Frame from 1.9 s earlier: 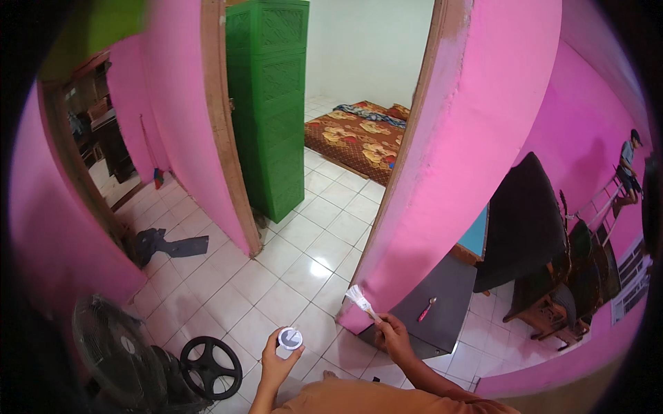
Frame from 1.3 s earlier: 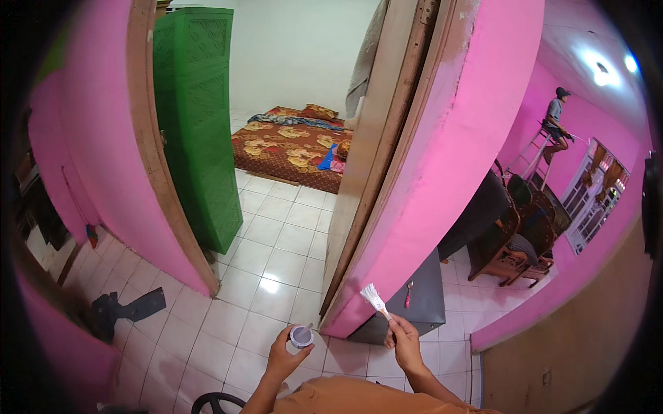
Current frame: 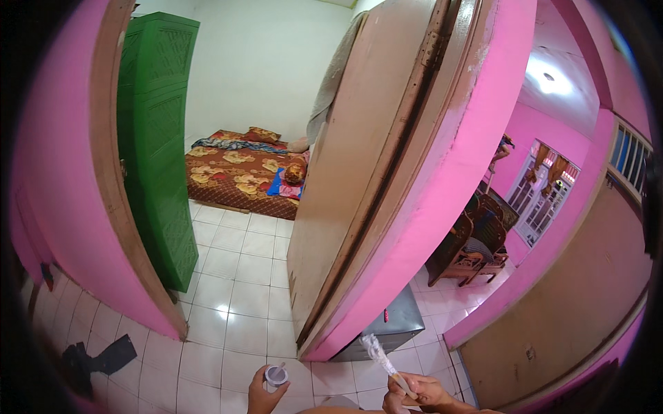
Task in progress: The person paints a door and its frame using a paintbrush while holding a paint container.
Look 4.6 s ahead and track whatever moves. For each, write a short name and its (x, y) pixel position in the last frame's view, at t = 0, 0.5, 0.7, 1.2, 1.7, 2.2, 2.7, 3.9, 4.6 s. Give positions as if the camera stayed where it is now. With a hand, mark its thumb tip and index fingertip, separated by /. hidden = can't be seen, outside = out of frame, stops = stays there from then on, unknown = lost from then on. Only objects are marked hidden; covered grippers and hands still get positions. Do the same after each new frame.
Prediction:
small paint cup: (275, 378) (254, 341) (253, 323) (263, 302) (243, 294) (224, 286) (201, 289) (128, 235) (124, 228)
paintbrush with white bristles: (387, 365) (349, 296) (352, 277) (364, 229) (370, 239) (375, 239) (324, 237) (282, 247) (276, 246)
left hand: (288, 384)/(270, 367) (264, 349)/(251, 330) (262, 333)/(251, 313) (266, 312)/(266, 293) unknown
right hand: (415, 376)/(397, 387) (367, 317)/(354, 330) (355, 298)/(350, 303) (366, 247)/(375, 244) (370, 256)/(377, 241) (369, 261)/(380, 243) (320, 256)/(327, 244) (278, 270)/(282, 264) (274, 265)/(275, 267)

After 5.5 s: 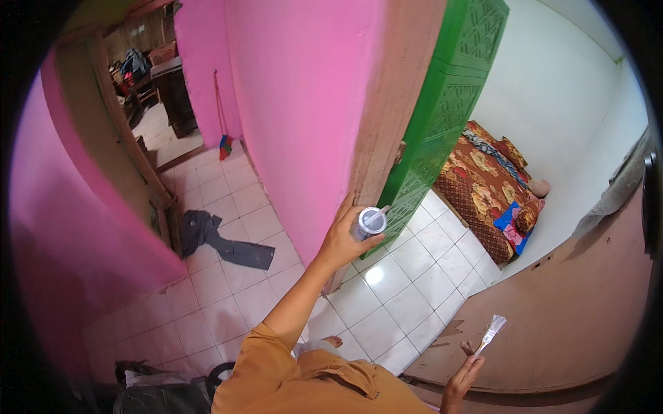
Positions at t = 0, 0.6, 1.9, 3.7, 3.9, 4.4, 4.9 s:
small paint cup: (370, 223) (370, 223) (364, 222) (362, 226) (372, 237) (376, 244) (368, 216)
paintbrush with white bristles: (486, 338) (480, 347) (467, 334) (471, 340) stops
left hand: (382, 238)/(370, 210) (380, 235)/(369, 209) (374, 236)/(364, 211) (373, 239)/(361, 211) (381, 251)/(372, 224) (385, 259)/(375, 232) (379, 230)/(367, 203)
right hand: (472, 359)/(468, 352) (454, 368)/(468, 362) (445, 357)/(454, 348) (457, 359)/(453, 351) stops

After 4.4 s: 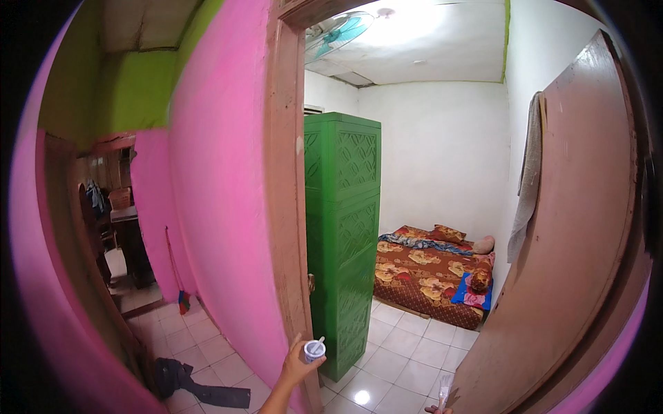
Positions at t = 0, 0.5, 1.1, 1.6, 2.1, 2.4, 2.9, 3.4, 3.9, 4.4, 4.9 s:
small paint cup: (314, 351) (299, 332) (306, 348) (347, 374) (402, 405) (411, 413) (417, 412) outside outside outside outside
paintbrush with white bristles: (444, 393) (445, 396) (438, 400) (448, 408) outside outside (562, 407) hidden (620, 309) (602, 354) outside
left hand: (325, 360)/(312, 343) (311, 340)/(296, 323) (317, 356)/(302, 338) (356, 385)/(352, 365) outside/(408, 398) outside/(421, 406) outside/(429, 408) outside/(434, 410) outside outside outside
right hand: (436, 413)/(436, 407) outside/(437, 410) outside outside outside outside unknown

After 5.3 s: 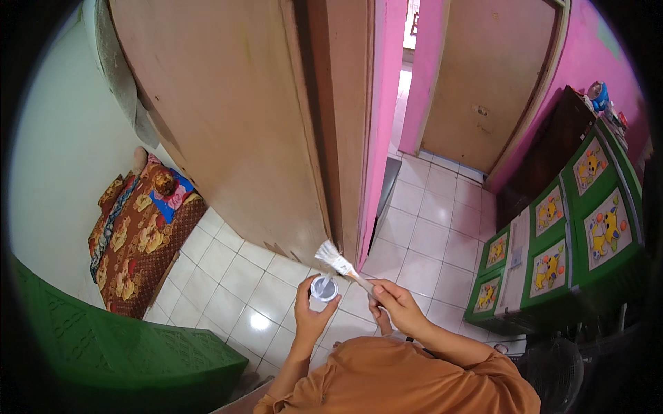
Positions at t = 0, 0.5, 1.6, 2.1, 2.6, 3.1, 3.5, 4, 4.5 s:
small paint cup: (323, 291) (325, 288) (328, 295) (361, 281) (437, 237) (417, 195) (393, 186) (382, 190) (380, 191)
paintbrush with white bristles: (348, 270) (336, 277) (336, 297) (366, 287) (440, 242) (422, 196) (398, 185) (385, 189) (382, 189)
left hand: (337, 298)/(316, 277) (339, 294)/(316, 273) (338, 305)/(324, 284) (368, 293)/(358, 267) (444, 249)/(439, 223) (428, 202)/(414, 189) (402, 188)/(388, 179) (390, 189)/(375, 187) (387, 188)/(372, 188)
right hand: (377, 287)/(362, 285) (357, 301)/(348, 289) (372, 298)/(359, 296) (439, 299)/(431, 304) (465, 334)/(460, 341) (487, 283)/(483, 289) (472, 204)/(470, 211) (443, 193)/(444, 200) (444, 186)/(446, 194)

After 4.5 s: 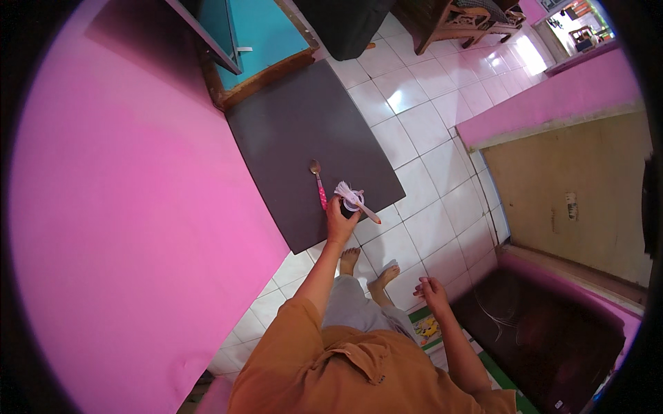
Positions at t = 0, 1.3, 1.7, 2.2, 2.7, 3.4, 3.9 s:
left hand: (361, 211)/(343, 194) (354, 174)/(364, 186) (410, 73)/(419, 92) (513, 21)/(518, 41) (547, 25)/(543, 41) (577, 43)/(577, 43) (576, 37)/(571, 34)
right hand: (422, 279)/(419, 281) (492, 174)/(487, 181) (502, 125)/(495, 132) (516, 27)/(515, 25) (544, 44)/(544, 46) (580, 52)/(571, 47) (573, 43)/(565, 41)

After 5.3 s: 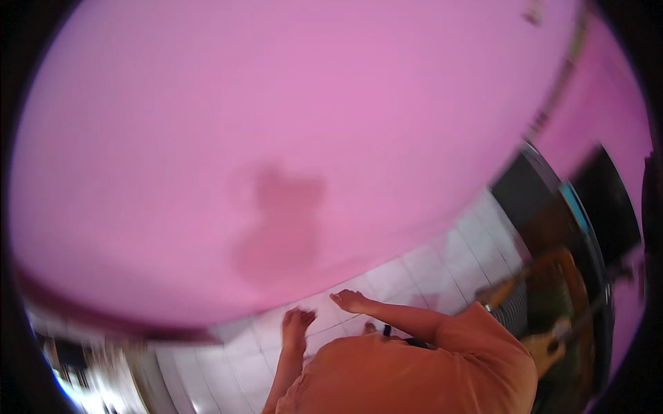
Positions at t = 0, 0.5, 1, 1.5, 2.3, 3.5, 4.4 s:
left hand: (296, 307)/(303, 307) (423, 250)/(424, 265) (502, 229)/(497, 229) (520, 236)/(517, 235) (521, 189)/(519, 187) (532, 167)/(527, 162) (527, 161)/(521, 153)
right hand: (331, 298)/(336, 298) (452, 273)/(447, 280) (509, 268)/(505, 272) (509, 277)/(505, 280) (541, 231)/(538, 234) (565, 205)/(563, 208) (562, 193)/(561, 196)

